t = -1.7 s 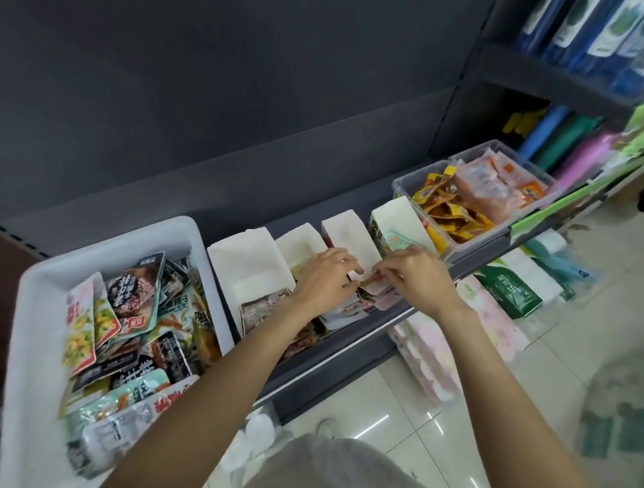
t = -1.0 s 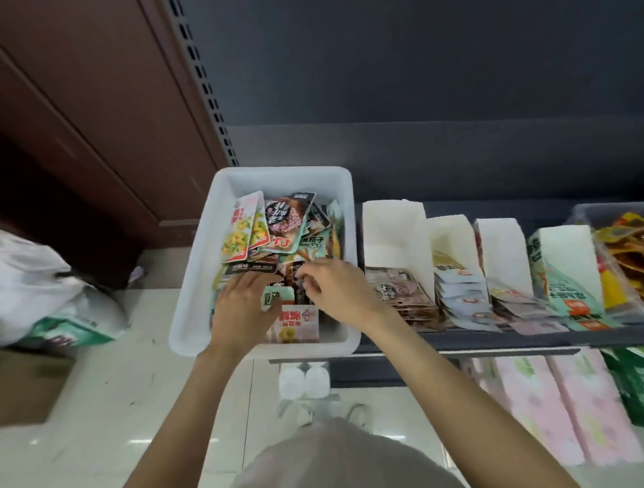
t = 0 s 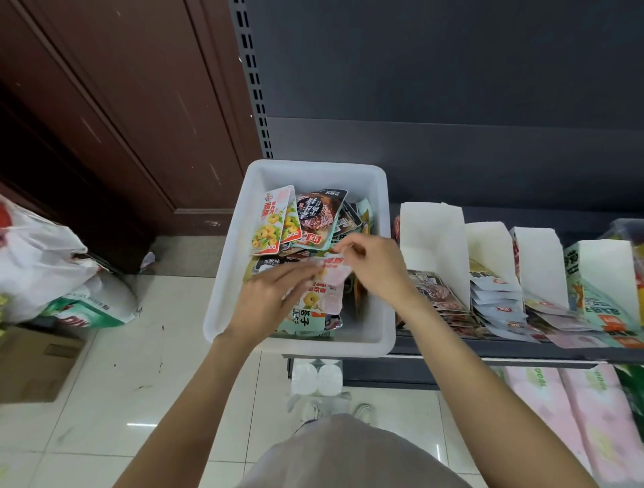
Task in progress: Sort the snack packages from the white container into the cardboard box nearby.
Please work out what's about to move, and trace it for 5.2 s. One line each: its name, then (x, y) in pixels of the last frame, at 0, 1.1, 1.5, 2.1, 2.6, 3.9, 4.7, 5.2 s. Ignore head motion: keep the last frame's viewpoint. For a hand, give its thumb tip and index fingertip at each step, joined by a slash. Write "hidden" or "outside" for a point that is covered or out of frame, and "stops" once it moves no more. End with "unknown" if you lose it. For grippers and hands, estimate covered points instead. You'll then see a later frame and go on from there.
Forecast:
white and pink vegetable snack packet: (324, 284) (604, 286) (548, 305) (545, 302) (545, 302) (545, 302) hidden hidden
white and pink vegetable snack packet: hidden (339, 293) (339, 293) (339, 293) (291, 287) (613, 276) (569, 293) (548, 302)
left hand: (311, 281)/(317, 266) (600, 274)/(596, 274) (546, 290)/(549, 288) (339, 261)/(340, 253) (299, 302)/(298, 272) (529, 270)/(540, 244) (503, 242)/(499, 236) (298, 295)/(297, 271)
right hand: (343, 244)/(336, 250) outside/(638, 279) (574, 296)/(558, 291) (388, 257)/(372, 248) (325, 287)/(297, 279) outside/(629, 270) (557, 265)/(535, 256) (342, 276)/(331, 259)

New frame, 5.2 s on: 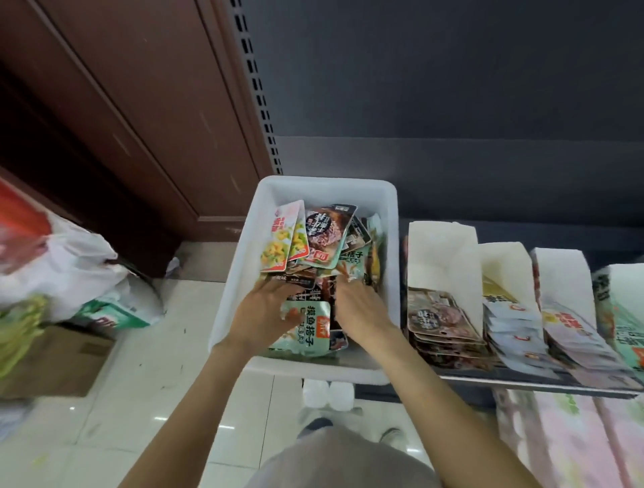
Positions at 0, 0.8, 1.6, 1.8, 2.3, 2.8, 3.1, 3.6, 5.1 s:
dark brown steak snack packet: (324, 290) (361, 245) (465, 290) (449, 302) (436, 301) (434, 290) stops
mint green fish snack packet: (300, 327) (300, 327) (300, 327) (300, 327) (300, 327) (300, 327) (309, 314) (411, 278) outside
left hand: (302, 314)/(302, 289) (333, 256)/(332, 243) (437, 284)/(430, 283) (421, 293)/(433, 287) (423, 327)/(434, 312) (301, 329)/(310, 302) (315, 312)/(309, 296) (409, 270)/(410, 261) (611, 298)/(612, 259)
right hand: (347, 296)/(337, 277) (376, 290)/(394, 261) (494, 290)/(503, 302) (486, 313)/(484, 306) (467, 337)/(463, 320) (313, 323)/(323, 303) (320, 292)/(322, 288) (451, 264)/(441, 262) outside

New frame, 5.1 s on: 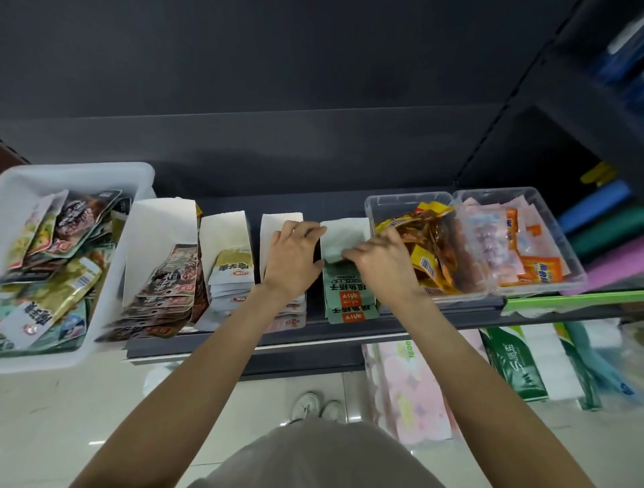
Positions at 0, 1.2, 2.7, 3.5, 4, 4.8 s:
white and pink vegetable snack packet: (30, 231) (30, 224) (173, 249) (280, 285) (278, 280) (278, 280)
dark brown steak snack packet: (80, 218) (80, 218) (80, 218) (80, 218) (80, 218) (16, 234)
left hand: (322, 253)/(323, 218) (18, 251)/(5, 229) (102, 244)/(108, 218) (247, 260)/(268, 237) (45, 264)/(49, 255) outside
right hand: (360, 263)/(349, 258) (39, 239)/(39, 220) (183, 261)/(156, 259) (288, 290)/(269, 271) (112, 263)/(89, 254) (39, 228)/(4, 217)

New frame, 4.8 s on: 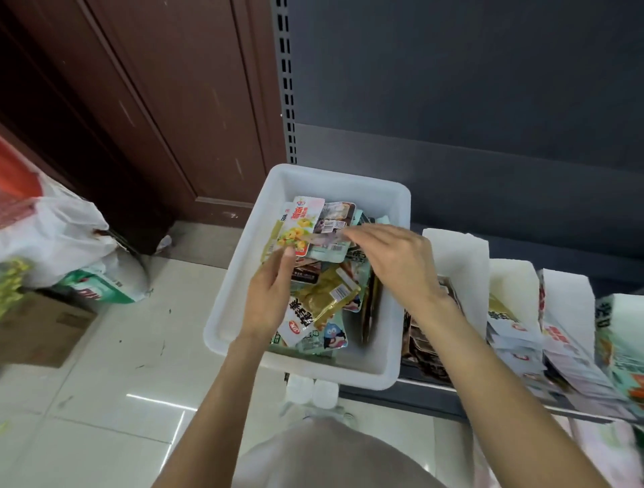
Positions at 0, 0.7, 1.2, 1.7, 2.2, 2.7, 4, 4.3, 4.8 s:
dark brown steak snack packet: (324, 238) (457, 255) (498, 282) (434, 291) (440, 300) stops
mint green fish snack packet: (332, 248) (332, 248) (332, 248) (332, 248) (332, 248) (366, 223) outside outside outside
left hand: (292, 246)/(298, 242) (447, 238)/(458, 235) (463, 272)/(481, 267) (405, 295)/(424, 274) (313, 265)/(304, 235) (327, 245)/(327, 226) (636, 358)/(620, 340) outside (611, 320)/(615, 289)
right hand: (362, 242)/(346, 227) (462, 254)/(528, 204) (530, 282)/(546, 286) (477, 313)/(468, 306) (351, 259)/(337, 233) (402, 204)/(394, 210) outside outside outside

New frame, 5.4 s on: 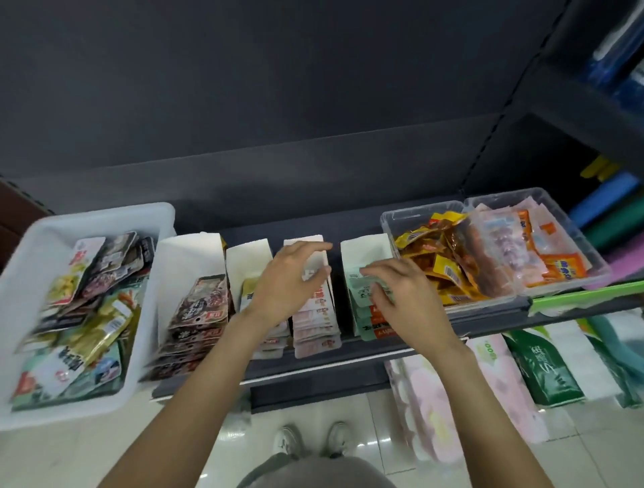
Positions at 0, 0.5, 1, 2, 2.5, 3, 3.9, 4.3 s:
gold and white konjac snack packet: (82, 347) (82, 347) (74, 356) (140, 296) (239, 272) (243, 281) (249, 295) (249, 295)
gold and white konjac snack packet: hidden hidden hidden hidden (128, 320) (119, 325) (102, 337) (51, 307)
left hand: (327, 265)/(330, 241) (57, 343)/(53, 327) (47, 343)/(57, 325) (106, 301)/(103, 270) (226, 300)/(226, 264) (142, 280)/(156, 264) (68, 327)/(74, 311) (44, 322)/(47, 297)
right hand: (375, 286)/(364, 273) (120, 315)/(109, 316) (105, 342)/(83, 327) (164, 303)/(163, 288) (271, 284)/(255, 268) (185, 282)/(164, 259) (108, 308)/(107, 283) (68, 301)/(70, 276)

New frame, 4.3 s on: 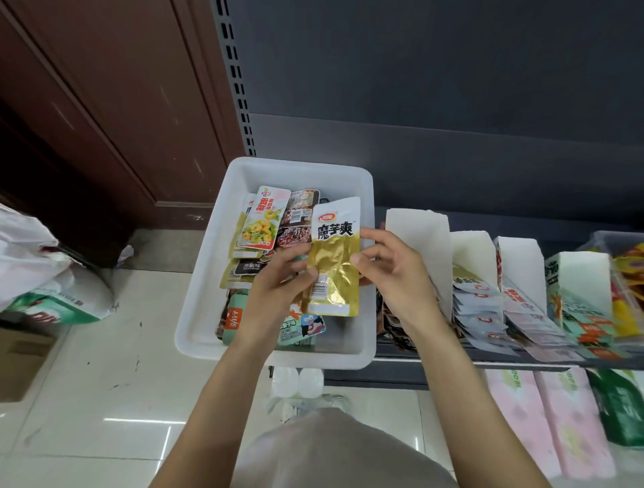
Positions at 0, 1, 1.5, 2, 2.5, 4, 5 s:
gold and white konjac snack packet: (334, 257) (548, 263) (475, 278) stops
dark brown steak snack packet: (295, 236) (295, 236) (295, 236) (297, 236) (329, 195) (409, 275) (409, 273)
white and pink vegetable snack packet: (264, 217) (264, 217) (264, 217) (264, 217) (255, 209) (267, 220) (280, 220)
left hand: (315, 269)/(311, 244) (496, 261)/(505, 236) (461, 278)/(475, 265) (283, 253)/(275, 230) (246, 218)/(252, 212) (384, 260)/(390, 256) (276, 251)/(280, 236)
right hand: (350, 255)/(354, 230) (603, 276)/(601, 267) (495, 294)/(479, 270) (319, 241)/(305, 227) (351, 206)/(348, 207) (441, 275)/(433, 263) (295, 237)/(295, 213)

